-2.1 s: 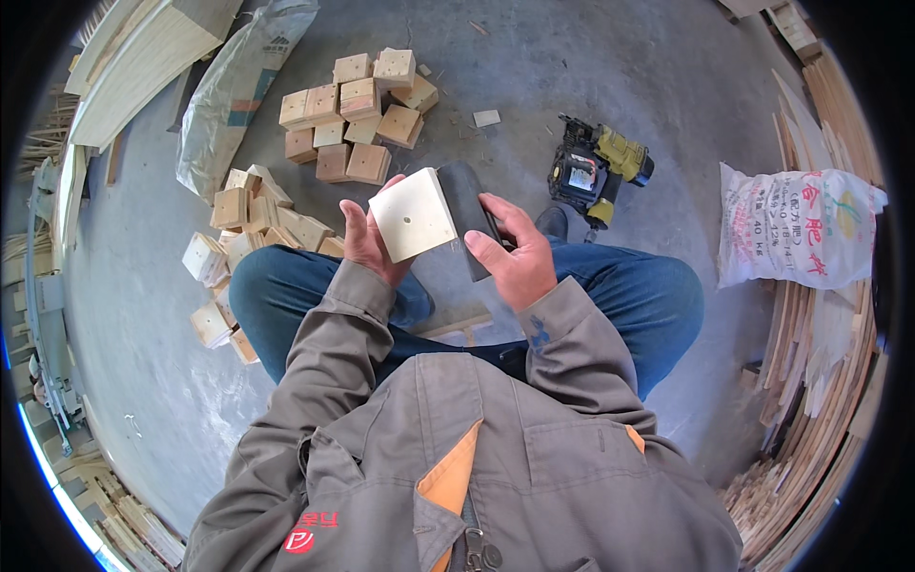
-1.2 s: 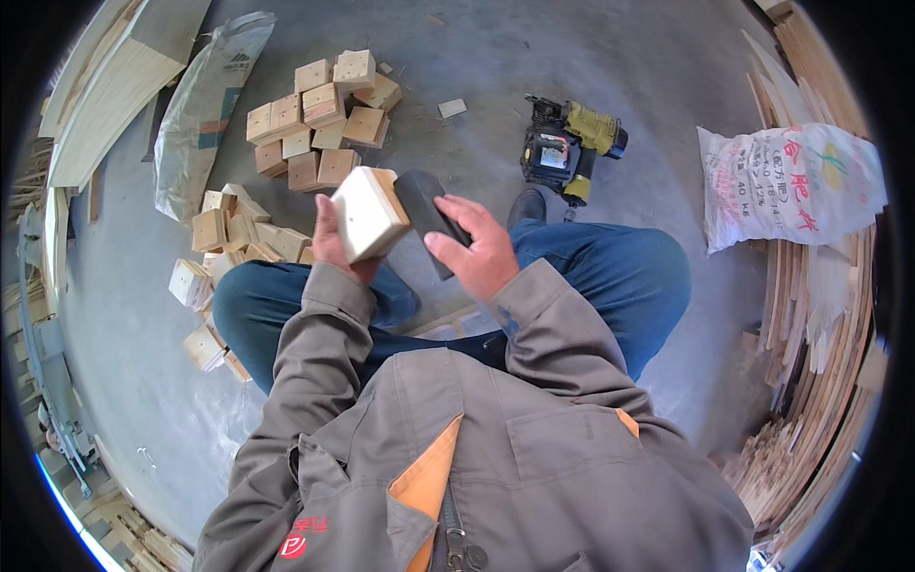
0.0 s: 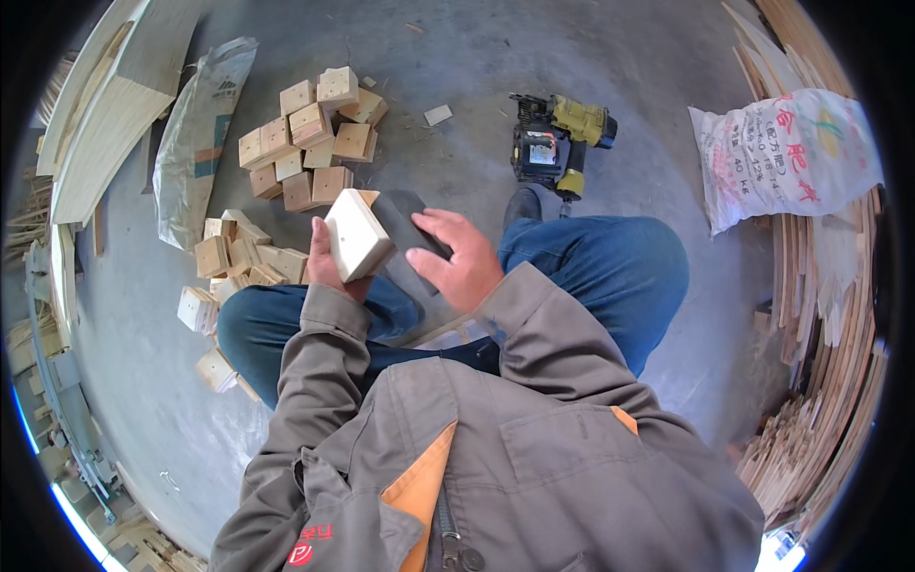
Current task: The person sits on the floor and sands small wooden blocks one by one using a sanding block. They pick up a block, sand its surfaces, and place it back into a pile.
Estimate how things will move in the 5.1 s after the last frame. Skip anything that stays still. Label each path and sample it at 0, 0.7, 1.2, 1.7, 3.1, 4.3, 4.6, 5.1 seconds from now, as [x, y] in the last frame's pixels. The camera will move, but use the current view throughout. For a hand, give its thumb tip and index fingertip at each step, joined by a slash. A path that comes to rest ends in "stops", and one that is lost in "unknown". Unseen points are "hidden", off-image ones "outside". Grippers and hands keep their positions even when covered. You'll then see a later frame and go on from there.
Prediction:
dark sanding block: [407, 236] [421, 211] [444, 200] [401, 237] [443, 205] [412, 240] [430, 221] [436, 203]
pale square wooden block with hole: [359, 235] [380, 243] [403, 255] [352, 237] [406, 254] [343, 230] [354, 221] [392, 211]
left hand: [316, 220]/[357, 206] [331, 222]/[369, 213] [349, 225]/[384, 219] [306, 221]/[347, 207] [358, 224]/[394, 223] [302, 224]/[331, 209] [317, 219]/[339, 211] [382, 235]/[385, 215]
right hand: [417, 254]/[422, 216] [425, 235]/[433, 199] [437, 217]/[448, 189] [410, 265]/[411, 223] [435, 219]/[444, 194] [416, 249]/[417, 222] [426, 231]/[431, 205] [440, 211]/[444, 193]

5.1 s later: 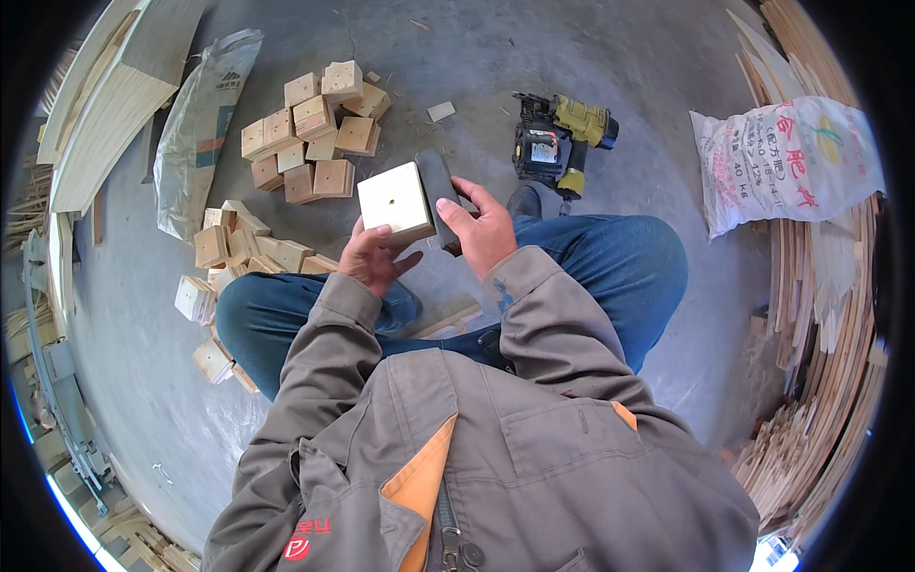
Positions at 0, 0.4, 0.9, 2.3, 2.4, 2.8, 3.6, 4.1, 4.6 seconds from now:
dark sanding block: [439, 196] [437, 194] [424, 205] [427, 186] [455, 178] [394, 218] [401, 249] [434, 199] [443, 193]
pale square wooden block with hole: [395, 203] [394, 207] [377, 201] [392, 217] [417, 223] [349, 198] [332, 203] [371, 196] [397, 214]
left hand: [384, 226]/[387, 206] [394, 221]/[390, 208] [376, 214]/[377, 205] [380, 227]/[393, 221] [401, 234]/[412, 223] [334, 212]/[360, 203] [306, 216]/[327, 208] [345, 226]/[361, 204] [391, 256]/[381, 190]
right hand: [444, 203]/[448, 186] [438, 206]/[447, 184] [428, 219]/[436, 192] [429, 212]/[444, 179] [450, 194]/[465, 169] [401, 256]/[407, 213] [413, 273]/[414, 232] [439, 209]/[447, 188] [447, 202]/[449, 183]

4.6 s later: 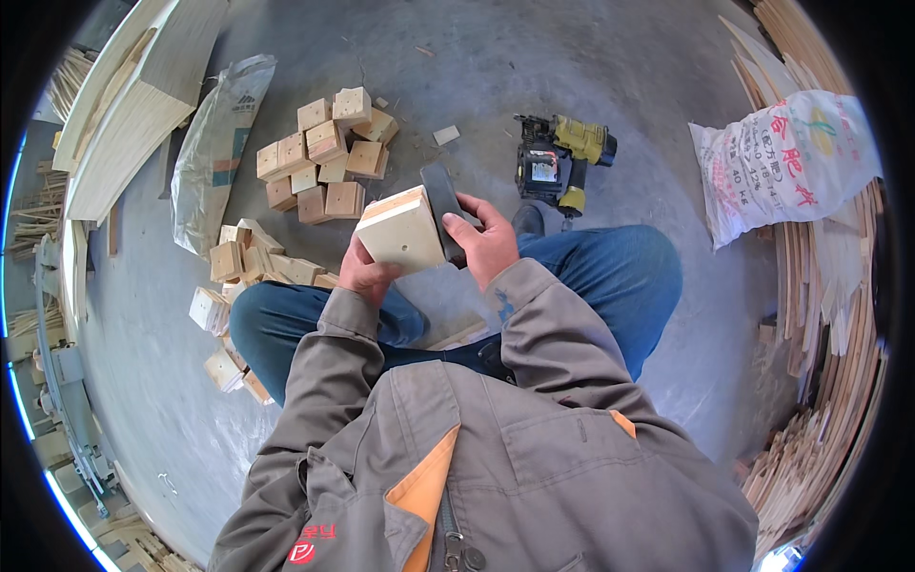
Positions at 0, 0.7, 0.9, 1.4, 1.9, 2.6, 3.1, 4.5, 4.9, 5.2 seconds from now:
dark sanding block: [445, 210] [428, 234] [433, 235] [439, 209] [420, 229] [405, 236] [422, 218] [442, 199] [406, 230] [459, 198]
pale square wooden block with hole: [402, 230] [376, 231] [356, 221] [383, 215] [374, 217] [365, 212] [380, 215] [400, 225] [370, 211] [411, 227]
left hand: [395, 268]/[387, 208] [349, 228]/[360, 220] [327, 224]/[345, 220] [360, 231]/[381, 226] [358, 228]/[376, 224] [350, 228]/[371, 220] [368, 229]/[388, 223] [382, 237]/[403, 231] [357, 228]/[380, 220] [391, 236]/[409, 231]
right hand: [447, 218]/[451, 200] [432, 236]/[434, 219] [434, 236]/[437, 218] [441, 222]/[451, 197] [421, 258]/[430, 213] [410, 275]/[416, 227] [421, 257]/[434, 212] [438, 226]/[454, 190] [410, 266]/[417, 218] [448, 220]/[467, 186]

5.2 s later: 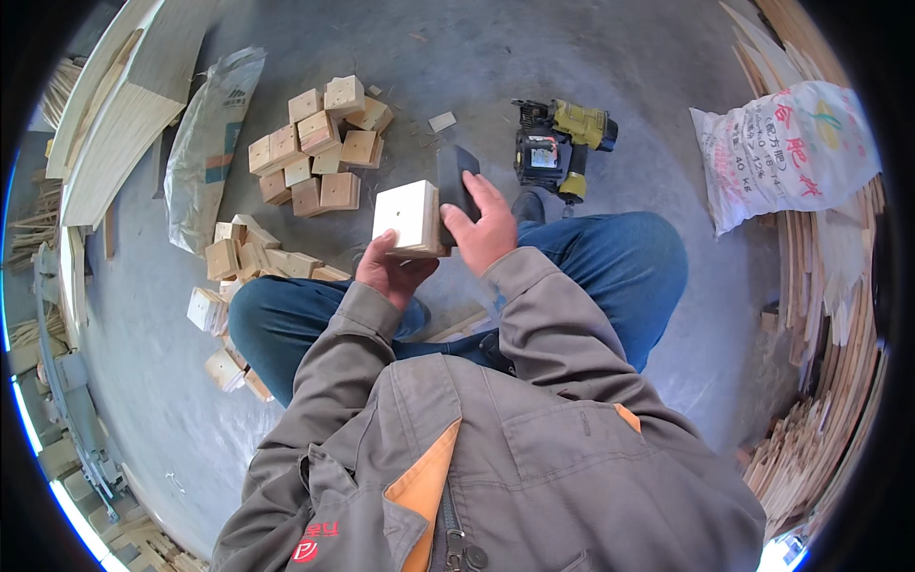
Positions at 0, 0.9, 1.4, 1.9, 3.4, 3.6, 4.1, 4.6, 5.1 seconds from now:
dark sanding block: [456, 189] [403, 212] [392, 234] [395, 232] [448, 184] [432, 201] [473, 205] [469, 215] [440, 212]
pale square wooden block with hole: [407, 219] [369, 210] [369, 197] [368, 198] [384, 215] [390, 225] [383, 226] [384, 218] [382, 207]
left hand: [386, 230]/[405, 223] [354, 227]/[385, 214] [345, 227]/[379, 210] [348, 226]/[380, 208] [357, 229]/[381, 209] [357, 231]/[385, 206] [343, 229]/[374, 202] [345, 225]/[378, 205] [369, 232]/[382, 218]
right hand: [445, 212]/[464, 176] [410, 253]/[417, 203] [403, 282]/[398, 231] [406, 277]/[403, 227] [454, 203]/[461, 173] [448, 216]/[448, 185] [459, 209]/[457, 187] [463, 212]/[471, 196] [449, 206]/[449, 194]

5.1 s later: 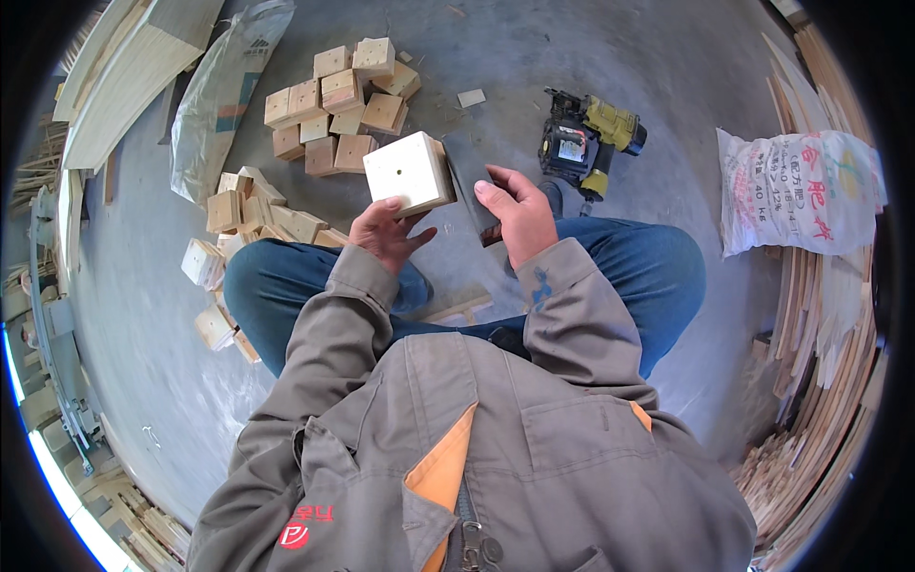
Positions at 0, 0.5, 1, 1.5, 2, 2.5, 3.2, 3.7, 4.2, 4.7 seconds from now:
dark sanding block: [470, 189] [485, 180] [490, 176] [518, 192] [517, 203] [506, 204] [507, 203] [527, 182] [520, 188] [489, 188]
pale square wooden block with hole: [407, 174] [381, 172] [181, 190] [305, 295] [346, 295] [332, 308] [329, 296] hidden hidden hidden
left hand: [392, 199]/[404, 186] [354, 180]/[378, 183] [162, 228]/[186, 199] [295, 305]/[302, 302] [340, 304]/[341, 301] [333, 314]/[336, 316] [334, 310]/[346, 310] [322, 283]/[314, 269] [240, 146]/[233, 137] [348, 161]/[320, 151]
right hand: [482, 184]/[480, 172] [499, 176]/[502, 165] [506, 170]/[505, 159] [532, 183]/[532, 176] [527, 193]/[530, 186] [514, 194]/[519, 186] [515, 194]/[520, 187] [545, 179]/[541, 169] [535, 191]/[530, 176] [499, 199]/[502, 179]

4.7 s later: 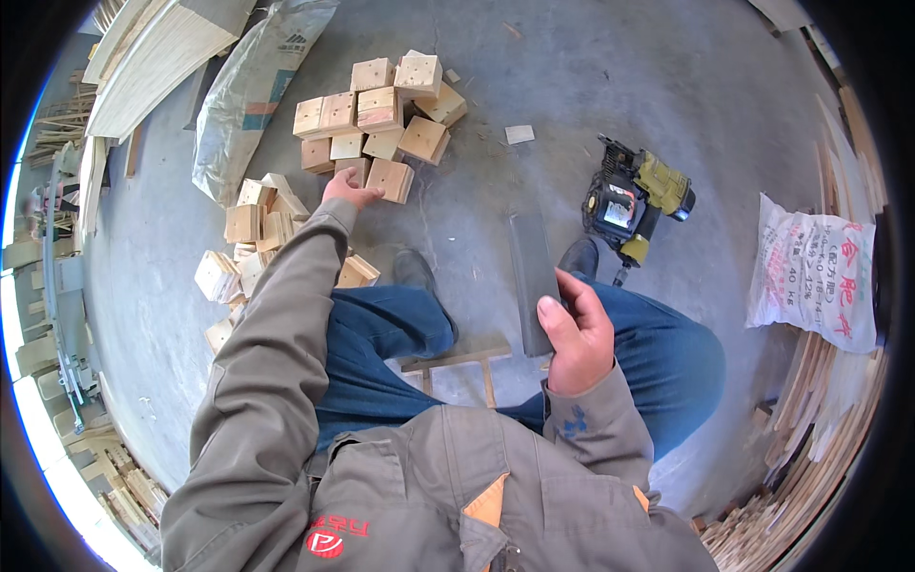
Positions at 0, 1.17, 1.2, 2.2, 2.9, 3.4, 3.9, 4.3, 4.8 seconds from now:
dark sanding block: [533, 283] [525, 289] [524, 290] [516, 314] [487, 292] [521, 272] [511, 276] [520, 269] [520, 250]
tan layered wooden block: [389, 180] [415, 202] [418, 202] [457, 304] [433, 287] [434, 262] [445, 268] [458, 275] [469, 277]
left hand: [378, 191]/[349, 172] [414, 210]/[380, 184] [417, 210]/[384, 185] [431, 326]/[452, 275] [417, 286]/[441, 254] [394, 273]/[422, 238] [407, 273]/[436, 242] [429, 272]/[446, 252] [447, 282]/[464, 268]
right hand: [543, 304]/[548, 270] [535, 309]/[542, 276] [534, 310]/[541, 278] [507, 346]/[536, 297] [485, 330]/[512, 284] [531, 286]/[540, 253] [523, 289]/[524, 257] [532, 281]/[536, 249] [512, 278]/[536, 241]

